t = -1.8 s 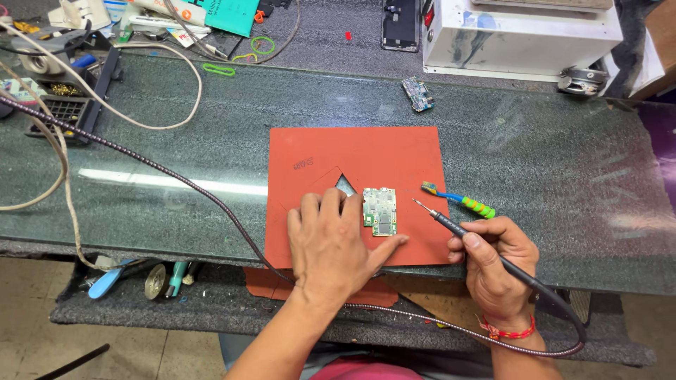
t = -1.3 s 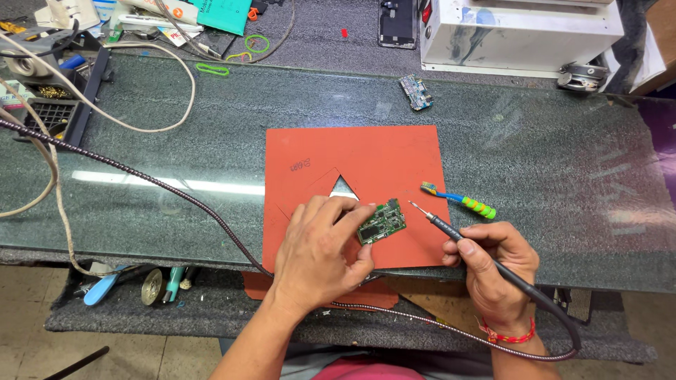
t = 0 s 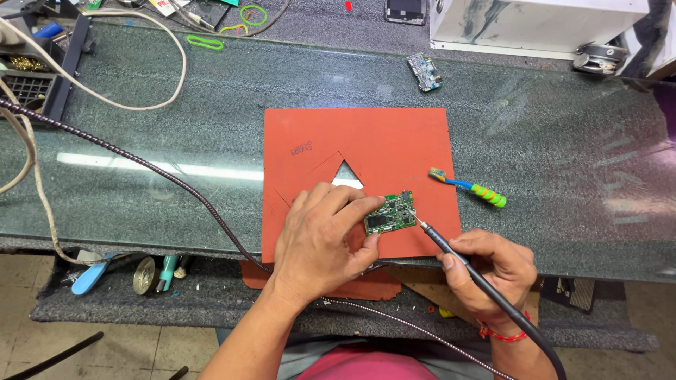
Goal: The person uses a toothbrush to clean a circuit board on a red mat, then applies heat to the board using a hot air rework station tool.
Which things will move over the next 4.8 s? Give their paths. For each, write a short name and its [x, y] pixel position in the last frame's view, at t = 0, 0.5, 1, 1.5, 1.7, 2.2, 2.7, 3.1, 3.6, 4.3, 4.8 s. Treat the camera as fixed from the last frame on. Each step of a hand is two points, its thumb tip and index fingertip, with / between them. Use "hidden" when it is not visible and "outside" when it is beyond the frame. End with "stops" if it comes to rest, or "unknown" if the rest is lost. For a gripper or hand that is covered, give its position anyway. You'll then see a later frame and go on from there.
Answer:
green circuit board with metal ports: [390, 213] [391, 211] [391, 212] [389, 209] [390, 208] [389, 208] [390, 210] [393, 208] [401, 210] [395, 200] [380, 210]
soldering iron: [472, 272] [471, 273] [471, 275] [469, 276] [467, 276] [460, 262] [463, 263] [471, 257] [486, 260] [501, 256] [495, 254]
left hand: [371, 238]/[377, 203] [373, 237]/[379, 202] [372, 236]/[378, 203] [374, 236]/[376, 202] [374, 235]/[376, 202] [375, 235]/[377, 202] [386, 239]/[376, 195] [384, 230]/[376, 192] [399, 239]/[383, 195] [382, 194]/[380, 185] [368, 182]/[372, 177]
right hand: [447, 252]/[453, 244] [448, 255]/[454, 248] [446, 260]/[454, 253] [447, 262]/[453, 255] [445, 265]/[450, 257] [441, 249]/[447, 240] [441, 249]/[448, 238] [448, 247]/[455, 236] [460, 244]/[466, 233] [479, 236]/[485, 229] [475, 236]/[482, 229]

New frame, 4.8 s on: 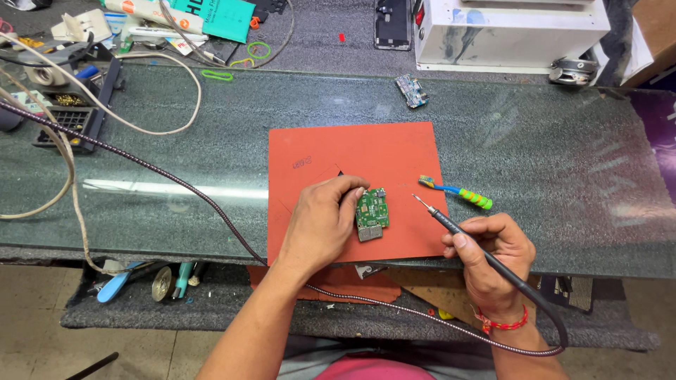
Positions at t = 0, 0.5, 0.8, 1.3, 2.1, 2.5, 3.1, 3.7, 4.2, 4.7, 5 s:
green circuit board with metal ports: [371, 213] [368, 216] [371, 228] [371, 217] stops
soldering iron: [481, 251] [473, 253] [473, 249] [474, 236] [437, 259] [428, 267] [433, 261] [428, 265] stops
left hand: [359, 188]/[363, 184] [373, 241]/[357, 192] [389, 246]/[354, 211] [382, 244]/[359, 205] [375, 240]/[358, 220] [374, 242]/[363, 223] stops
right hand: [462, 236]/[467, 229] [453, 237]/[455, 233] [460, 235]/[458, 224] [473, 226]/[459, 212] [421, 247]/[420, 233] [405, 251]/[412, 239] [410, 251]/[413, 238] [406, 249]/[412, 238] stops

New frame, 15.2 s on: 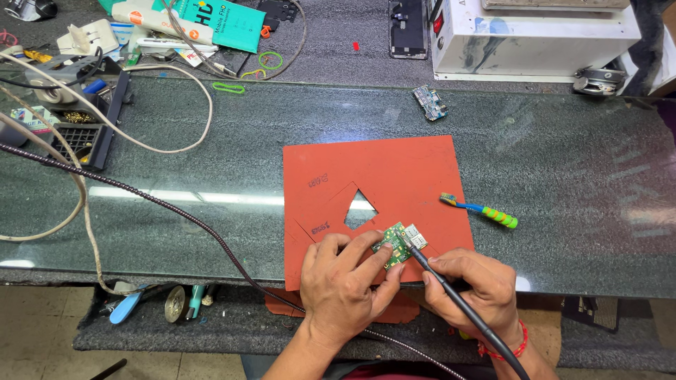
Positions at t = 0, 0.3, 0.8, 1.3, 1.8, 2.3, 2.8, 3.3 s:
soldering iron: [455, 296] [456, 297] [464, 303] [470, 301] outside outside outside outside
left hand: [400, 269]/[388, 251] [399, 270]/[388, 250] [399, 271]/[389, 251] [399, 312]/[385, 289] outside outside outside [32, 93]/[18, 92]
right hand: [426, 271]/[434, 266] [428, 275]/[437, 269] [434, 280]/[443, 273] [447, 288]/[459, 270] outside [395, 308]/[404, 293] [384, 292]/[395, 288] [390, 302]/[386, 291]

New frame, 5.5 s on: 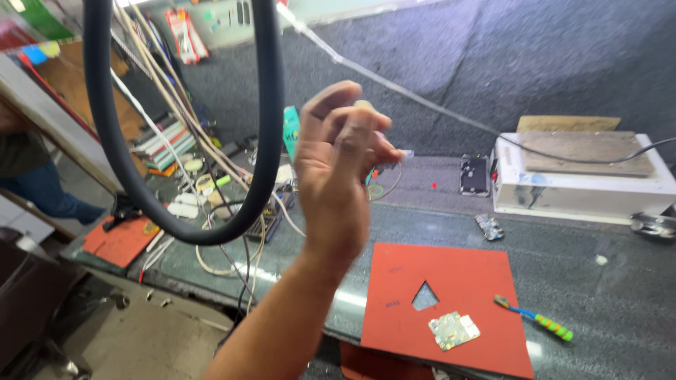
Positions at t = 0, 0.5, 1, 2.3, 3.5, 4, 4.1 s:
green circuit board with metal ports: [453, 330] [453, 330] [453, 330] [453, 330] [452, 296] [451, 304] [453, 305]
black hot air gun with hose: hidden hidden hidden [513, 319] [419, 217] [404, 230] [404, 228]
left hand: [368, 112]/[354, 82] [380, 188]/[367, 164] [336, 218]/[333, 189] outside [425, 210]/[432, 216] [419, 230]/[419, 239] [423, 231]/[418, 242]

